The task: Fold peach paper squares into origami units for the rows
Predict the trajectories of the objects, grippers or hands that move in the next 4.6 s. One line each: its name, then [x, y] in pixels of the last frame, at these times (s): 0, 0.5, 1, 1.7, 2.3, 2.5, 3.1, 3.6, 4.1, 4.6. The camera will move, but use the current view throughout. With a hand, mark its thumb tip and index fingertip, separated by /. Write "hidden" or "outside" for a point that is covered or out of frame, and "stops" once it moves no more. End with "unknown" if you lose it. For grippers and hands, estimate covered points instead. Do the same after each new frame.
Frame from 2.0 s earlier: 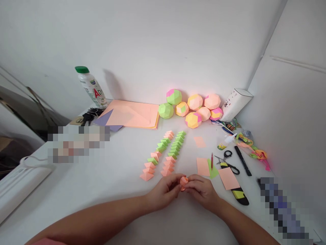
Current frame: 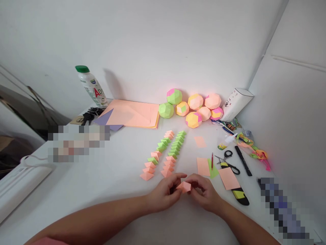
folded peach origami unit: [185, 186] [184, 181] [186, 182] [187, 179] [189, 186] [189, 190] [186, 186] [186, 183] [180, 181] [163, 180]
left hand: [184, 190]/[188, 178] [184, 180]/[179, 188] [186, 182]/[181, 192] [184, 187]/[182, 194] [181, 190]/[177, 195] [181, 193]/[176, 197] [183, 181]/[175, 194] [182, 179]/[177, 188] outside outside
right hand: [192, 189]/[187, 184] [192, 186]/[187, 190] [188, 190]/[182, 191] [187, 184]/[189, 189] [185, 191]/[189, 179] [185, 195]/[186, 188] [193, 187]/[186, 186] [190, 182]/[189, 185] [185, 179]/[187, 182] [172, 179]/[172, 184]

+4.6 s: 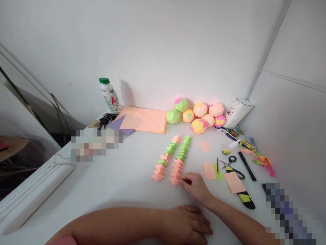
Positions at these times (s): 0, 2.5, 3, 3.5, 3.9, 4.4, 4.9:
peach paper square: [209, 171] hidden [202, 176] [196, 187] [196, 189] [195, 190] [198, 191]
left hand: outside [199, 200]/[202, 209] [199, 194]/[202, 192] [199, 189]/[198, 195] [198, 190]/[197, 197] stops

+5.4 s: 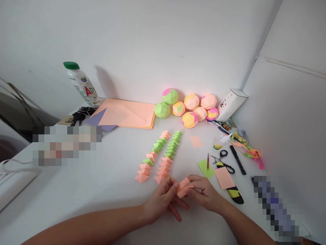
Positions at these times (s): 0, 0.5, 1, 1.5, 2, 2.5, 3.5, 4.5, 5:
left hand: [180, 180]/[176, 189] [185, 190]/[180, 194] [184, 191]/[181, 200] [185, 190]/[182, 200] [185, 191]/[183, 202] [186, 194]/[182, 202] [185, 194]/[179, 202] [185, 193]/[181, 201] [184, 193]/[180, 199]
right hand: [186, 191]/[180, 196] [186, 186]/[182, 182] [185, 186]/[186, 193] [185, 185]/[186, 193] [185, 186]/[186, 194] [185, 187]/[188, 195] [183, 195]/[185, 198] [183, 191]/[183, 193] [183, 191]/[187, 197]

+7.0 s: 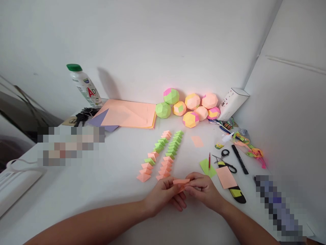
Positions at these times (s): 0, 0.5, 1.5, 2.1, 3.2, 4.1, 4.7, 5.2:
left hand: [183, 181]/[185, 188] [185, 185]/[186, 196] [186, 188]/[186, 197] [186, 189]/[187, 198] [188, 187]/[183, 204] [186, 190]/[180, 200] [187, 192]/[179, 196] [186, 193]/[173, 187]
right hand: [186, 187]/[184, 193] [187, 187]/[191, 191] [188, 186]/[193, 192] [187, 183]/[188, 179] [185, 184]/[189, 193] [193, 188]/[196, 190] [189, 193]/[190, 195] [188, 194]/[184, 195]

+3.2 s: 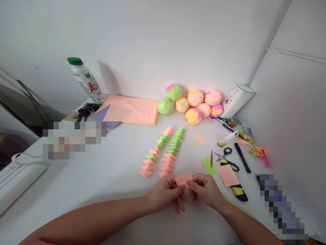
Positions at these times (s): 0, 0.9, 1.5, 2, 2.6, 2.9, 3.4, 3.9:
peach paper square: [184, 180] [183, 181] [188, 183] [187, 183] [188, 184] [189, 181] [192, 188] [191, 191]
left hand: [190, 185]/[185, 200] [188, 187]/[182, 197] [190, 189]/[182, 193] [189, 190]/[175, 184] [189, 188]/[176, 182] [189, 190]/[179, 182] [188, 192]/[187, 195] [188, 190]/[182, 186]
right hand: [187, 181]/[191, 190] [195, 185]/[198, 187] [191, 190]/[192, 191] [190, 190]/[186, 192] [200, 189]/[190, 186] [196, 185]/[191, 185] [192, 189]/[195, 193] [188, 188]/[198, 191]

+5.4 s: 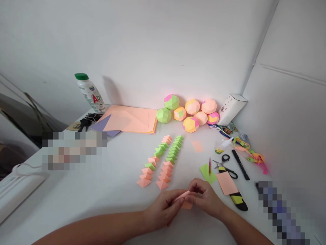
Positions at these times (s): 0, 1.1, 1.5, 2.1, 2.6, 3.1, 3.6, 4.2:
peach paper square: [185, 199] [186, 200] [185, 200] [182, 199] [185, 199] [187, 204] [188, 201] [188, 206]
left hand: [185, 198]/[193, 195] [187, 202]/[193, 199] [185, 198]/[192, 199] [187, 199]/[185, 205] [185, 194]/[180, 202] [184, 192]/[178, 198] [182, 189]/[176, 193] [184, 194]/[177, 199]
right hand: [185, 197]/[191, 195] [185, 196]/[187, 196] [186, 195]/[189, 197] [186, 197]/[184, 198] [185, 194]/[181, 196] [186, 196]/[183, 201] [186, 194]/[185, 199] [185, 198]/[182, 202]

